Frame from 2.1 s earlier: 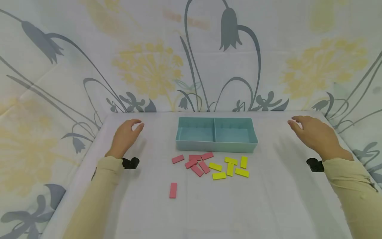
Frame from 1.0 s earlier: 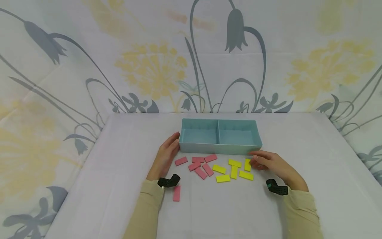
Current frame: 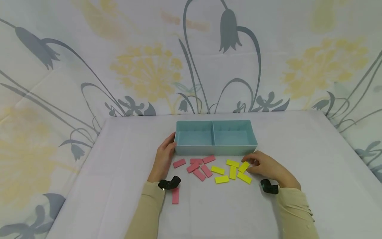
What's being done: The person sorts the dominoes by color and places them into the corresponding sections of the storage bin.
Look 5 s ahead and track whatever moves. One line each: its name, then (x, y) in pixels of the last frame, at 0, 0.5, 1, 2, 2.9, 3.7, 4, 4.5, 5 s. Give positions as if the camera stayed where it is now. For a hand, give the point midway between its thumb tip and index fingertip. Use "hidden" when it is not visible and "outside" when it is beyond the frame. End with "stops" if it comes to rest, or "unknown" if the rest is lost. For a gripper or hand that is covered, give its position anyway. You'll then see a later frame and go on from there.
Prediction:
yellow domino: (244, 167) (244, 167) (247, 163) (246, 154) (244, 140) (238, 132) (239, 133) (239, 135) (235, 139)
right hand: (246, 165) (246, 167) (249, 163) (248, 153) (249, 140) (242, 133) (242, 133) (243, 135) (240, 137)

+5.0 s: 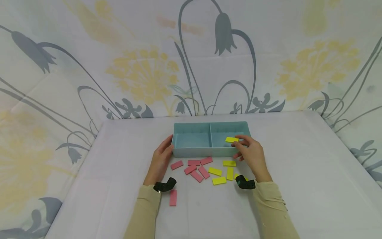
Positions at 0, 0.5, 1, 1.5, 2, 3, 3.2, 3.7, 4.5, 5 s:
yellow domino: (232, 140) (233, 141) (223, 137) stops
yellow domino: (229, 163) (229, 163) (229, 163) (229, 163) (229, 163) (229, 163) (229, 163) (225, 165) (223, 168) (221, 167)
right hand: (236, 138) (236, 138) (236, 138) (238, 139) (238, 143) (232, 160) (232, 161) (228, 166) (224, 168) (223, 168)

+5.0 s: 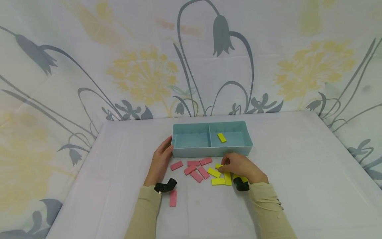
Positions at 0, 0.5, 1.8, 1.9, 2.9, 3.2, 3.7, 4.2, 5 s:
yellow domino: (220, 167) (219, 163) (221, 162) (222, 161) (226, 147) (227, 145) (233, 140) (234, 141) (231, 140)
right hand: (222, 168) (223, 165) (222, 158) (223, 157) (229, 144) (231, 141) (238, 137) (238, 138) (235, 139)

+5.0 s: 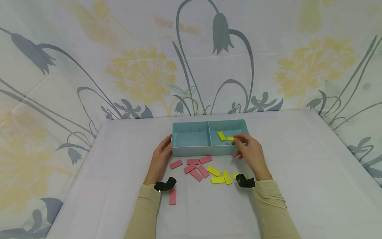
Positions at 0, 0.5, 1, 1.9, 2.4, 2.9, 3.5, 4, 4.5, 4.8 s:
yellow domino: (230, 139) (235, 134) hidden hidden (239, 141) stops
right hand: (235, 137) (234, 138) (235, 138) (229, 143) (221, 154) (219, 159) (216, 165) (216, 170) stops

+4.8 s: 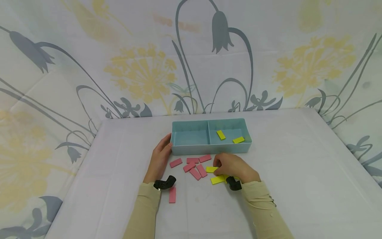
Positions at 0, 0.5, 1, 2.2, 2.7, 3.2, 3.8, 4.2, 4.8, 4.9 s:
yellow domino: (212, 169) (212, 170) (211, 166) (210, 154) (215, 146) (222, 141) (226, 136) (229, 135) stops
right hand: (216, 170) (216, 170) (213, 167) (212, 153) (220, 143) (226, 140) (230, 138) stops

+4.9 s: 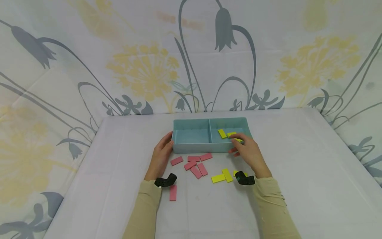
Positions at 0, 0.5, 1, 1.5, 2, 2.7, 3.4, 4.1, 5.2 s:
right hand: (232, 138) (232, 139) (237, 136) (237, 138) (232, 149) (224, 167) (225, 172) (222, 173) (216, 180)

